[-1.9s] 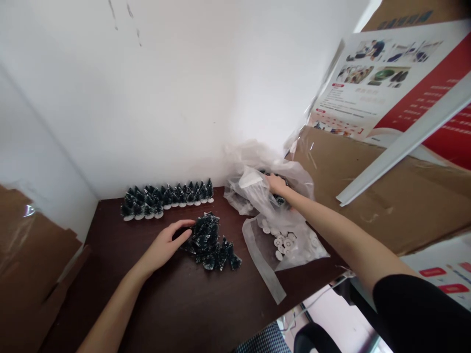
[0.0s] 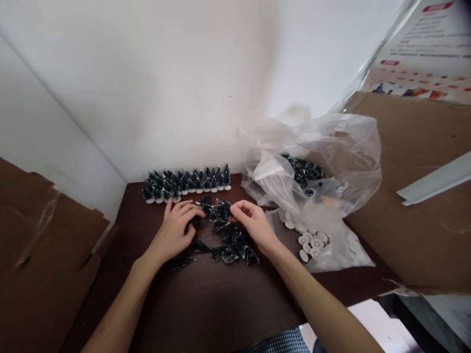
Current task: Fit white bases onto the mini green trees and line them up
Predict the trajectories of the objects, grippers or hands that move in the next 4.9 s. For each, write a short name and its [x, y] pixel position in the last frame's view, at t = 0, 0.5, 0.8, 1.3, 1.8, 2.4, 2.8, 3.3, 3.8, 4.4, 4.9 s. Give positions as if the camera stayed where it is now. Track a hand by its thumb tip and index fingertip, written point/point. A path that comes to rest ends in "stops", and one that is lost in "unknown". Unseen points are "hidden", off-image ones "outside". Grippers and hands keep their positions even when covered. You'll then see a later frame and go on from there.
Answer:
mini green tree: hidden hidden hidden hidden hidden [222, 217] [230, 203] [215, 193] stops
clump of mini green trees: [218, 233] [218, 236] [218, 237] [218, 237] [219, 237] [217, 237] [214, 236] [210, 239] [210, 242] [215, 243] [218, 246]
left hand: [193, 223]/[205, 219] [212, 225]/[216, 217] [210, 222]/[212, 222] [214, 230]/[216, 213] [217, 232]/[217, 225] [215, 223]/[215, 220] [197, 208]/[193, 209] [194, 205]/[191, 207] [190, 204]/[191, 198] [214, 229]/[221, 221] [212, 228]/[216, 220]
right hand: [228, 207]/[231, 213] [224, 212]/[225, 220] [235, 204]/[234, 211] [229, 209]/[230, 217] [228, 209]/[229, 216] [225, 211]/[227, 219] [233, 200]/[231, 202] [218, 195]/[211, 197] [227, 203]/[225, 201] [224, 215]/[223, 212] [229, 221]/[217, 225]

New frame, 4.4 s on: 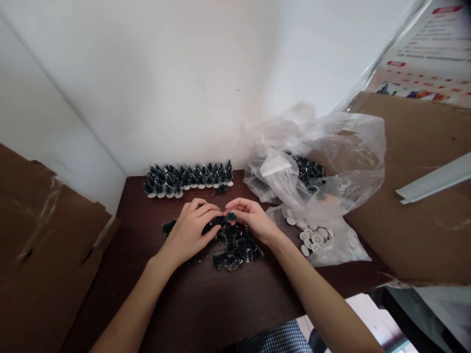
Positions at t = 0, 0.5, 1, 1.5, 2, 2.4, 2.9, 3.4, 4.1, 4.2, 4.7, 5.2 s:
handful of round white bases: [314, 239] [314, 239] [314, 239] [313, 235] [311, 232] [310, 229] [301, 228] [289, 228] [283, 238] [282, 239] [276, 242] [270, 246]
left hand: [219, 224]/[225, 216] [216, 223]/[220, 215] [225, 225]/[231, 210] [217, 214]/[219, 210] stops
right hand: [229, 210]/[228, 207] [233, 217]/[222, 220] [235, 210]/[230, 209] [281, 225]/[272, 224] [289, 227]/[293, 216] [287, 221]/[295, 212] [286, 221]/[291, 213] [281, 226]/[285, 217] [274, 230]/[279, 222] [273, 230]/[277, 222] [267, 227]/[270, 223] [276, 228]/[275, 219]

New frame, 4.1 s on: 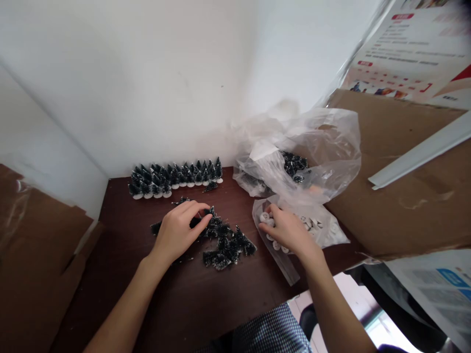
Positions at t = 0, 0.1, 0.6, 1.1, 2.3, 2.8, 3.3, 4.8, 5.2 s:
handful of round white bases: [272, 229] [271, 231] [265, 234] [259, 238] stops
right hand: [264, 223]/[268, 215] [263, 223]/[266, 215] [257, 220]/[259, 217] [265, 220]/[263, 212] [263, 226]/[262, 225] [265, 228]/[264, 224] [262, 229]/[262, 227] [277, 249]/[267, 234] [276, 251]/[265, 232]

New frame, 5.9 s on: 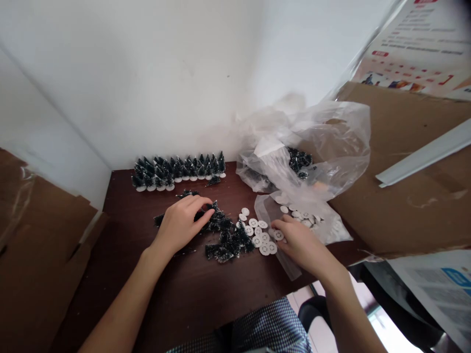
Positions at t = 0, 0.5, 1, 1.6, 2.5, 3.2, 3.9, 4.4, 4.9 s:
round white base: hidden hidden hidden hidden hidden [282, 237] [282, 236] [282, 237] [245, 204]
right hand: [286, 241]/[273, 232] [281, 238]/[275, 233] [278, 226]/[276, 221] [295, 239]/[280, 238] [292, 241]/[281, 232] [290, 237]/[280, 233] [290, 239]/[279, 234] [289, 240]/[276, 238] [244, 201]/[231, 193]

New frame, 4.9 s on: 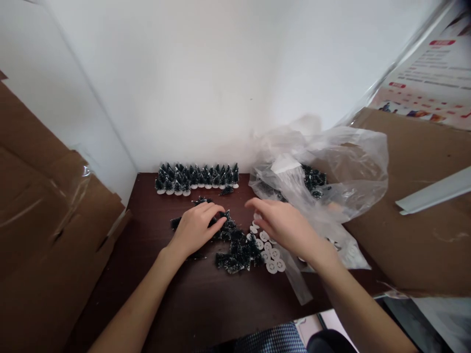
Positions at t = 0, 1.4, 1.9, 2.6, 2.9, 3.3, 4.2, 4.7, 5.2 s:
mini green tree: [227, 190] [211, 198] [204, 205] [196, 195] [206, 199] [213, 203] stops
round white base: [258, 216] [234, 202] [230, 208] [224, 213] [227, 207] stops
left hand: [224, 216]/[223, 214] [206, 195]/[207, 191] [206, 200]/[204, 199] [197, 190]/[196, 188] [208, 194]/[208, 192] [213, 200]/[214, 195] [214, 199]/[215, 194] stops
right hand: [257, 213]/[245, 204] [234, 204]/[228, 194] [232, 209]/[229, 196] [224, 214]/[222, 206] [227, 206]/[227, 200] stops

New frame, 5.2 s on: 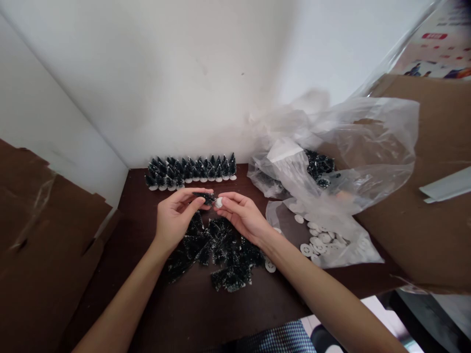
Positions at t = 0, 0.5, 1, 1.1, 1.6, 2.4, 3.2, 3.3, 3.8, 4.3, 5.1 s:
mini green tree: [207, 199] [207, 198] [207, 198] [207, 198] [206, 199] [216, 202] [232, 192] [236, 189] [206, 179] [189, 184] [191, 181]
round white base: [219, 202] [216, 204] [216, 203] [216, 203] [216, 204] [216, 214] [222, 197] [226, 195] [199, 183] [184, 189] [188, 189]
left hand: [206, 197]/[208, 192] [206, 196]/[208, 191] [217, 209]/[212, 186] [217, 209]/[211, 184] [216, 209]/[204, 181] [215, 212]/[211, 190] [206, 202]/[205, 186] [200, 199]/[202, 190] [203, 204]/[210, 205] [184, 197]/[191, 202] [180, 196]/[187, 200]
right hand: [221, 199]/[220, 196] [219, 201]/[220, 199] [220, 199]/[221, 197] [220, 199]/[222, 197] [221, 197]/[223, 200] [215, 208]/[215, 200] [228, 197]/[231, 191] [231, 195]/[235, 189] [204, 185]/[206, 179] [192, 189]/[191, 184] [189, 186]/[188, 179]

